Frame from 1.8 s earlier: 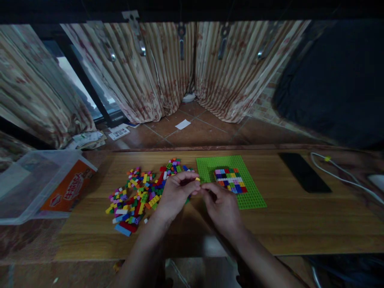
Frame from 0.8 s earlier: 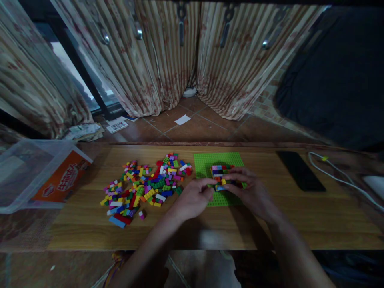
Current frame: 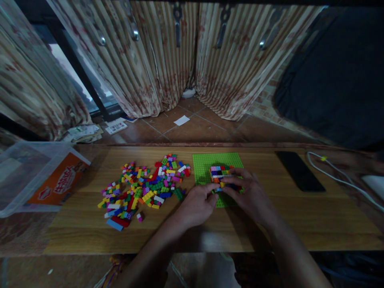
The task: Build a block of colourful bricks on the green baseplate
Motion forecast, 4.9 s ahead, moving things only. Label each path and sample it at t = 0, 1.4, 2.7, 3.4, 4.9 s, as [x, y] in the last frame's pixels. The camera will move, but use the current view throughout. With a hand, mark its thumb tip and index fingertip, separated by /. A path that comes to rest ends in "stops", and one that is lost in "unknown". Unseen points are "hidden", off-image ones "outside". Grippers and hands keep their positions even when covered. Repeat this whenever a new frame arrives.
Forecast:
left hand: [217, 196]/[225, 188] [201, 182]/[206, 176] [132, 157]/[135, 155] [143, 159]/[145, 156] [151, 162]/[154, 159]
right hand: [224, 187]/[221, 182] [234, 170]/[236, 167] [184, 185]/[181, 180] [168, 180]/[164, 178] [180, 185]/[173, 183]

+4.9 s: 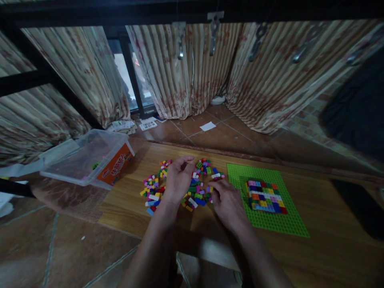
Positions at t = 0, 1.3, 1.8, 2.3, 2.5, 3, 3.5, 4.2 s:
long yellow brick: hidden hidden [215, 177] [217, 176] [216, 177] [212, 183] [204, 188] [204, 188]
left hand: [196, 163]/[196, 160] [203, 175]/[209, 174] [213, 174]/[216, 177] [220, 176]/[215, 182] [221, 180]/[214, 186] [207, 177]/[207, 180] [201, 182]/[205, 184] [194, 171]/[200, 174]
right hand: [214, 190]/[206, 187] [210, 189]/[206, 189] [220, 179]/[213, 182] [219, 180]/[214, 181] [218, 181]/[213, 182] [219, 186]/[213, 183] [227, 186]/[222, 183] [212, 196]/[207, 192]

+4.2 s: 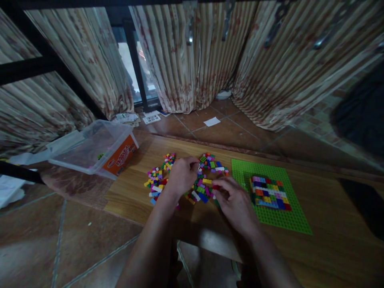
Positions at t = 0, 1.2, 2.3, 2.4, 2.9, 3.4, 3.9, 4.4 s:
left hand: [198, 164]/[203, 167] [134, 145]/[135, 145] [206, 179]/[204, 185] [207, 180]/[206, 186] [195, 175]/[197, 178] [189, 179]/[195, 175] [177, 161]/[181, 159] unknown
right hand: [215, 189]/[210, 185] [184, 204]/[182, 200] [204, 182]/[204, 179] [205, 183]/[205, 181] [212, 186]/[208, 183] [216, 185]/[212, 184] [215, 188]/[209, 189] [211, 196]/[203, 198]

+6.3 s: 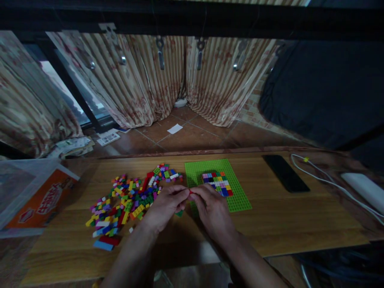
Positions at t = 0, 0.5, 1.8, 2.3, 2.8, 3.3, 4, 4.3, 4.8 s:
small red brick: [190, 193] [210, 188] stops
left hand: [194, 191]/[192, 198] [198, 195]/[202, 193] [208, 205]/[210, 199] [179, 187]/[185, 183] [109, 180]/[115, 176] [47, 189]/[50, 190] [28, 198]/[33, 196] [28, 198]/[30, 196] [37, 194]/[37, 194]
right hand: [194, 194]/[188, 194] [213, 190]/[211, 191] [212, 190]/[213, 192] [210, 187]/[213, 186] [198, 195]/[200, 193] [130, 251]/[123, 252] [124, 242]/[126, 218] [135, 229]/[142, 207] [154, 206]/[164, 187]

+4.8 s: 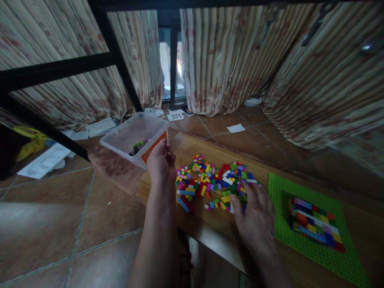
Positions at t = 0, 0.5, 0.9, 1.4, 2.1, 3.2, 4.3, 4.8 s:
left hand: [168, 141]/[167, 141] [173, 140]/[171, 141] [174, 141]/[172, 140] [175, 141]/[173, 139] [174, 142]/[175, 139] [218, 150]/[214, 147] [213, 150]/[210, 149] [213, 150]/[211, 150]
right hand: [233, 196]/[243, 183] [225, 194]/[233, 183] [208, 197]/[206, 185] [220, 183]/[223, 173] [240, 170]/[239, 164] [248, 188]/[241, 183] [254, 200]/[247, 197] [256, 209]/[249, 207]

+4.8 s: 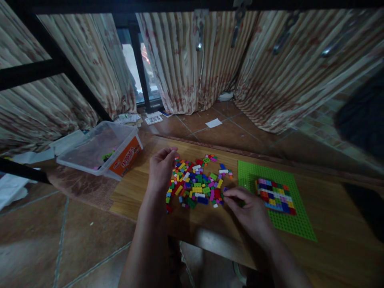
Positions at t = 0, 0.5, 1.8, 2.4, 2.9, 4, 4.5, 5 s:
small white brick: [215, 206] [215, 206] hidden [272, 193] [270, 197] [272, 195] hidden hidden
left hand: [179, 151]/[179, 151] [188, 153]/[187, 152] [204, 158]/[201, 155] [254, 197]/[258, 195] [263, 206]/[269, 201] [262, 210]/[269, 202] [262, 207]/[270, 201] [217, 161]/[218, 156]
right hand: [226, 197]/[222, 197] [221, 204]/[218, 202] [221, 201]/[216, 203] [276, 195]/[269, 190] [274, 198]/[268, 194] [273, 197]/[271, 192] [274, 195]/[273, 190] [251, 192]/[247, 190]

